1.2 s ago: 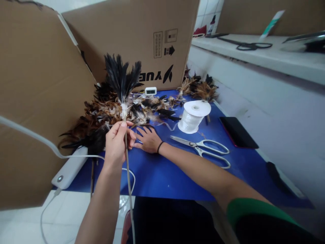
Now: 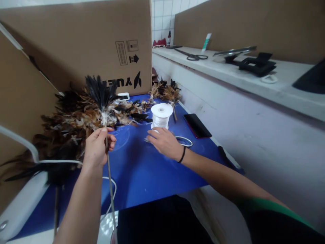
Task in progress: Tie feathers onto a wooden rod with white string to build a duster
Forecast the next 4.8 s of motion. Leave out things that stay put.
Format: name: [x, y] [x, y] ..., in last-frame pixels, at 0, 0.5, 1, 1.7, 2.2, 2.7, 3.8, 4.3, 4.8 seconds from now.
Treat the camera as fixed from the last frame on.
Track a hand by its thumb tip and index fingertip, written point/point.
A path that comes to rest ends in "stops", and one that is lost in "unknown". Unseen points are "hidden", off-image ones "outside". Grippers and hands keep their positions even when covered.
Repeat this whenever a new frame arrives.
wooden rod with feather head: [107, 150] [127, 143] [124, 144] [110, 147] [110, 148] [108, 148] [105, 147] stops
spool of white string: [161, 116] [161, 116] [158, 108] [155, 104] stops
white-handled scissors: [175, 142] [170, 147] stops
left hand: [109, 128]/[112, 130] [128, 118]/[130, 120] [124, 122]/[126, 124] [110, 129]/[112, 130] [110, 129]/[112, 131] [107, 128]/[109, 130] [103, 127]/[105, 129] stops
right hand: [152, 141]/[148, 139] [158, 126]/[167, 117] [153, 116]/[161, 108] [138, 124]/[135, 119] [135, 114]/[133, 113] [122, 126]/[120, 126] unknown

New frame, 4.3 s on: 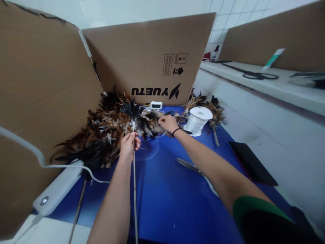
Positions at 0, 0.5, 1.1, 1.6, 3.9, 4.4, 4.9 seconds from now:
wooden rod with feather head: [134, 153] [136, 152] [138, 153] [141, 155] hidden [154, 161] [154, 158]
light brown feather: hidden hidden hidden hidden [111, 146] [157, 114] [154, 127]
left hand: [136, 132]/[137, 134] [139, 132]/[139, 134] [140, 133]/[141, 135] [144, 134]/[145, 137] unknown
right hand: [160, 123]/[158, 124] [158, 124]/[157, 124] [159, 122]/[158, 122] [161, 132]/[163, 133] [114, 146]/[112, 147] [165, 117]/[165, 114] [159, 135]/[161, 131]

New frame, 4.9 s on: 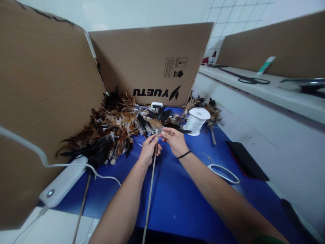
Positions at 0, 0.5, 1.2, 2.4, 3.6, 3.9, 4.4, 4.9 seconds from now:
wooden rod with feather head: [155, 155] [154, 156] [154, 157] [154, 156] [155, 158] [155, 158] [156, 162] [155, 163]
light brown feather: [156, 125] [164, 125] [165, 125] [159, 125] [160, 125] [160, 124] [159, 125] [158, 127]
left hand: [159, 137]/[159, 135] [157, 136]/[157, 134] [158, 138]/[158, 138] [158, 135]/[161, 142] stops
right hand: [161, 132]/[163, 129] [162, 132]/[163, 130] [159, 133]/[161, 134] [157, 136]/[159, 137] [157, 134]/[161, 137] [158, 135]/[161, 137] [159, 133]/[162, 133] [115, 143]/[110, 146]

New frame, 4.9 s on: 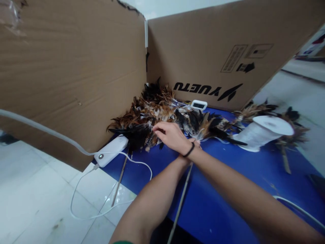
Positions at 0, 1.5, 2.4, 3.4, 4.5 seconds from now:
wooden rod with feather head: [191, 165] hidden [190, 159] [191, 155] [189, 156]
brown feather tuft: hidden [161, 131] [170, 115] [203, 124] [201, 126]
right hand: [158, 131]/[152, 132] [164, 140]/[170, 139] [177, 116]/[175, 122] [199, 130]/[205, 134] [197, 132]/[202, 136]

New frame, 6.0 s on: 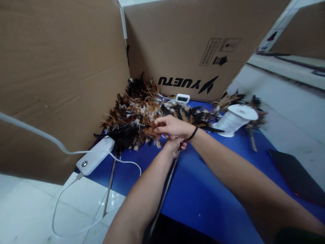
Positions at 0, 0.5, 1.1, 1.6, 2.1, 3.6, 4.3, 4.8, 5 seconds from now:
wooden rod with feather head: [177, 156] [176, 156] [174, 154] [175, 156] [176, 155] [179, 152] [179, 150] stops
reddish-brown feather tuft: [151, 131] [220, 113] [199, 148] [194, 127] [185, 129] [183, 126] [187, 122] [191, 121] [191, 120]
left hand: [186, 137]/[186, 136] [188, 134]/[188, 139] [186, 134]/[187, 139] [186, 136]/[188, 140] [187, 136]/[189, 141] [190, 133]/[189, 140] [189, 130]/[187, 136] [191, 132]/[189, 134] [192, 133]/[191, 135]
right hand: [154, 131]/[157, 131] [215, 117]/[215, 112] [204, 158]/[198, 158] [197, 128]/[192, 128] [186, 131]/[184, 134] [184, 129]/[180, 132] [192, 133]/[190, 135] [188, 127]/[192, 133] [187, 127]/[192, 132]

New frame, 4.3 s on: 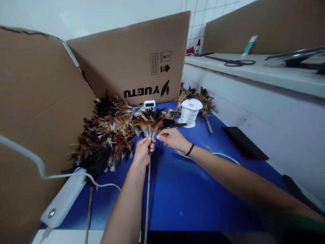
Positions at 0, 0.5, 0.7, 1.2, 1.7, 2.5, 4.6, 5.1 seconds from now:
right hand: [157, 138]/[157, 139] [151, 134]/[158, 138] [151, 134]/[158, 136] [152, 136]/[158, 137] [152, 136]/[157, 138] [152, 136]/[157, 138] [143, 147]/[139, 149] [116, 162]/[113, 165]

